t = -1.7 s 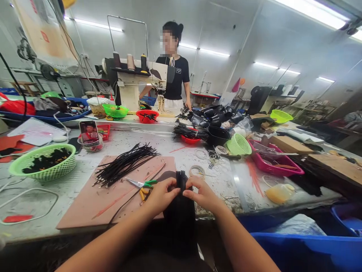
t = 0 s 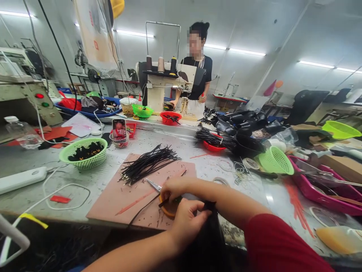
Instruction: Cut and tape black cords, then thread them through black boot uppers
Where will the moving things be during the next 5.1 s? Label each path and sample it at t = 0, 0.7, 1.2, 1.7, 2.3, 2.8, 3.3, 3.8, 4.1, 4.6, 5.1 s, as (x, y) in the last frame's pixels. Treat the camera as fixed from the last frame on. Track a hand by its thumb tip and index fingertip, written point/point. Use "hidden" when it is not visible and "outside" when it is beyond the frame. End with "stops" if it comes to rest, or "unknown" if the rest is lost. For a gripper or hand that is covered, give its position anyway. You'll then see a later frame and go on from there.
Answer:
black boot upper with gold buckle: (208, 236) (213, 233) (216, 232) (216, 222) (216, 226) (218, 228) (219, 229) (217, 227) (214, 221) (208, 214) (203, 208)
gold zipper slider with black pull: (163, 202) (233, 181) (248, 190) (246, 188) (230, 186) (229, 192) (227, 191) (224, 195) (220, 199) hidden hidden
left hand: (210, 210)/(213, 218) (219, 204)/(219, 210) (223, 204)/(219, 207) (222, 203)/(217, 207) (223, 204)/(220, 207) (224, 204)/(220, 207) (225, 204)/(220, 208) (222, 202)/(218, 206) (223, 204)/(216, 208) unknown
right hand: (172, 202)/(164, 203) (233, 181)/(232, 178) (237, 187)/(238, 189) (231, 189)/(231, 185) (221, 187)/(219, 184) (221, 188)/(217, 186) (220, 189)/(215, 187) (217, 192)/(213, 189) (220, 192)/(215, 192) unknown

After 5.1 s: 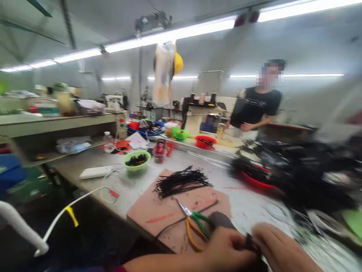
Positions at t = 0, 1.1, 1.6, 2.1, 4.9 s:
black boot upper with gold buckle: (240, 246) (253, 270) (256, 270) (250, 264) (221, 210)
left hand: (252, 246)/(241, 252) (269, 257)/(262, 259) (264, 226)/(256, 240) (263, 219)/(251, 226) (217, 235)/(210, 201)

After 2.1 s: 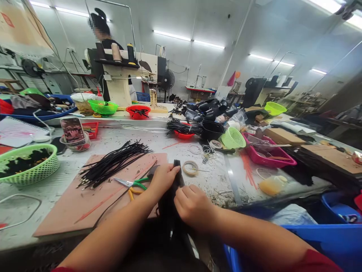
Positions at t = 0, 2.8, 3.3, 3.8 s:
black boot upper with gold buckle: (171, 202) (132, 183) (75, 228) (87, 229)
left hand: (179, 167)/(173, 175) (140, 204)/(136, 176) unknown
right hand: (178, 200)/(181, 208) (140, 137)/(131, 126) (106, 156)/(81, 159) (88, 178)/(66, 189)

